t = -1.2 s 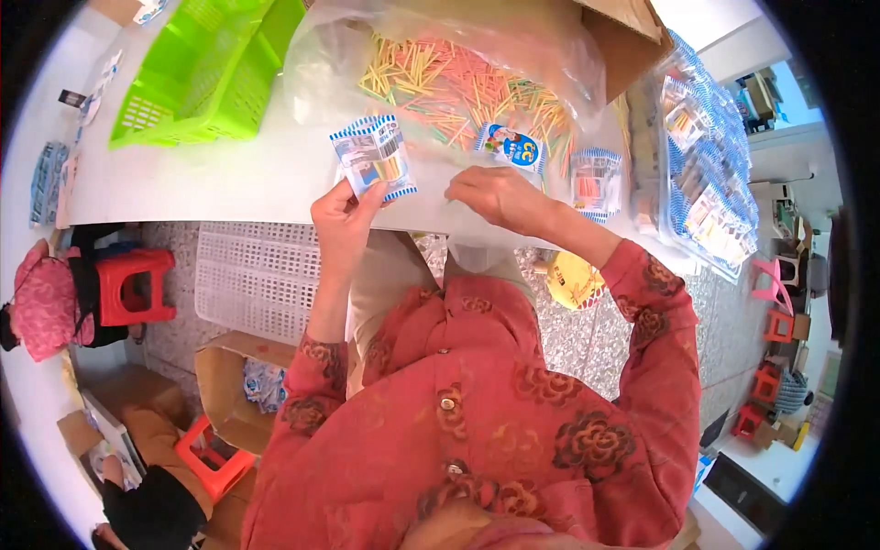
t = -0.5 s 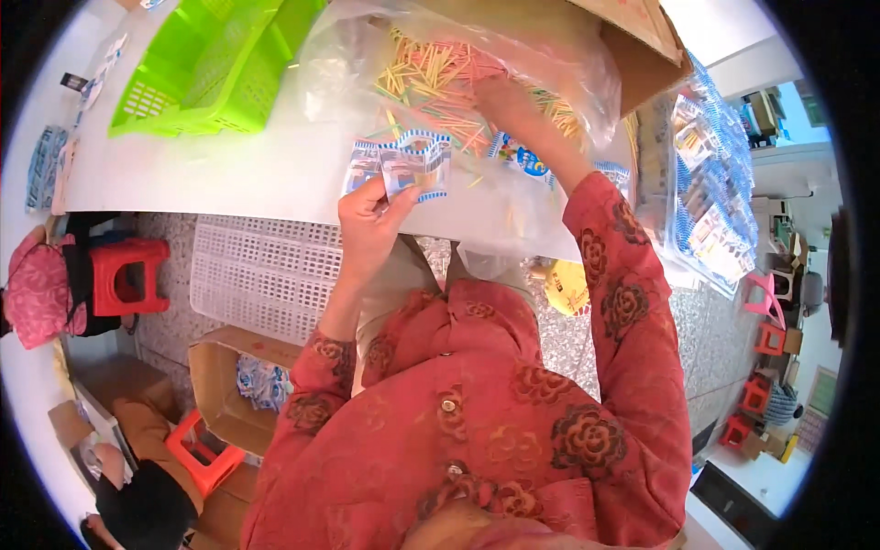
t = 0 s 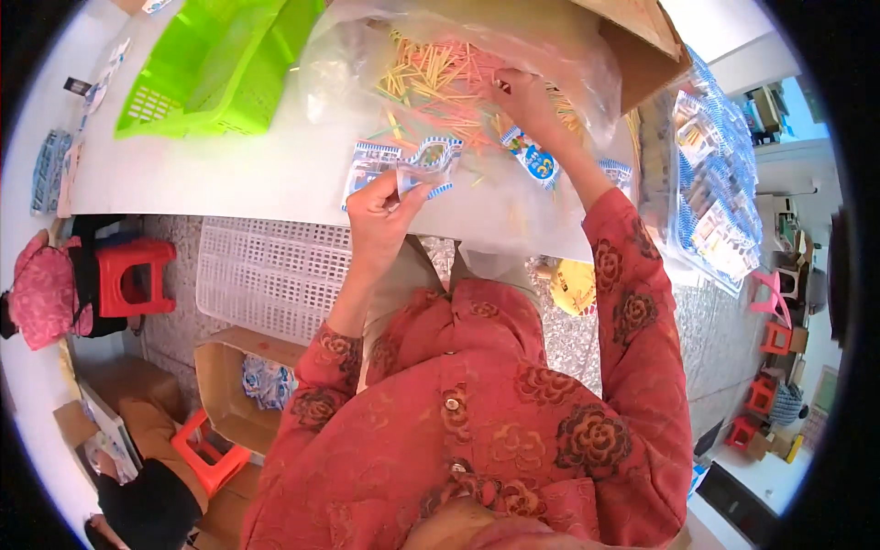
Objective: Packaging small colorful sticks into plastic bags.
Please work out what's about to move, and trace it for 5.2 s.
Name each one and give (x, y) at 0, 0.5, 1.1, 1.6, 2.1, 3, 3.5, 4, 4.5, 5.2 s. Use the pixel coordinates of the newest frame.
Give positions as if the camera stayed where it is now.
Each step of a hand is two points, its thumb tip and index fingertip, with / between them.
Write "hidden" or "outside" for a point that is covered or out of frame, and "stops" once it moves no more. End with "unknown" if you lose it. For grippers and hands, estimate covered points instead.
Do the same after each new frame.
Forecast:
clear plastic bag with blue striped edges: (429, 166) (441, 167) (440, 175) (443, 165) (454, 129) (463, 125) (460, 120) (462, 126) (477, 146) (700, 146)
small bunch of colorful sticks: (498, 85) (524, 79) (499, 111) (480, 132) (467, 107) (463, 128) (459, 130) (461, 137) (476, 151) (697, 146)
left hand: (424, 188)/(424, 175) (433, 188)/(431, 178) (438, 183)/(433, 177) (438, 183)/(433, 178) (443, 153)/(430, 156) (450, 149)/(447, 144) (450, 137)/(451, 127) (434, 131)/(433, 129) (466, 173)/(451, 166) (425, 169)/(432, 164)
right hand: (488, 90)/(494, 89) (516, 84)/(508, 83) (496, 111)/(483, 107) (475, 130)/(474, 133) (475, 94)/(470, 94) (472, 85)/(454, 81) (490, 104)/(475, 94) (497, 119)/(496, 119) (488, 158)/(484, 130) (710, 150)/(719, 143)

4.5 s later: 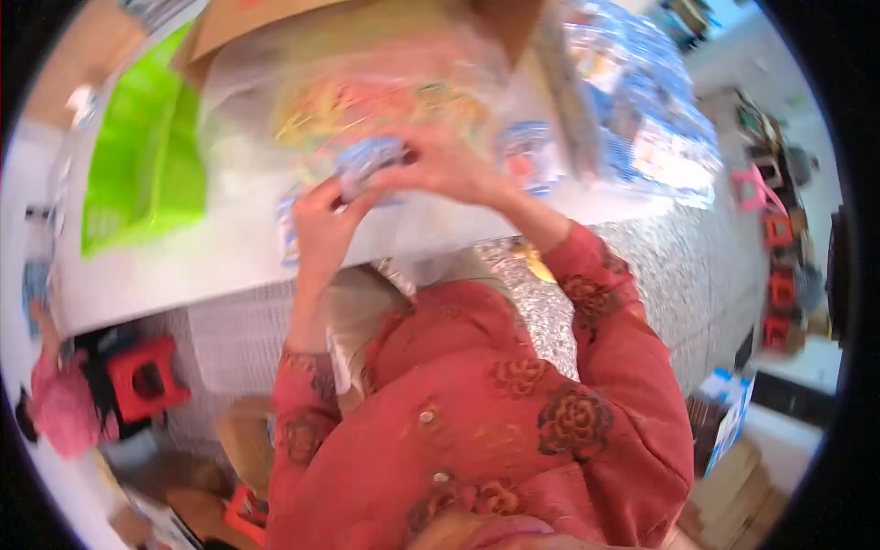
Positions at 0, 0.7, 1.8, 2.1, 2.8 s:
clear plastic bag with blue striped edges: (371, 166) (612, 71) hidden hidden hidden
small bunch of colorful sticks: (371, 172) (609, 72) hidden hidden hidden
left hand: (374, 194)/(360, 193) (338, 204)/(343, 197) (292, 230)/(265, 226) (302, 224)/(285, 225) (279, 225)/(272, 225)
right hand: (377, 176)/(368, 150) (623, 70)/(632, 60) (502, 135)/(487, 112) (435, 176)/(418, 165) (387, 222)/(372, 214)

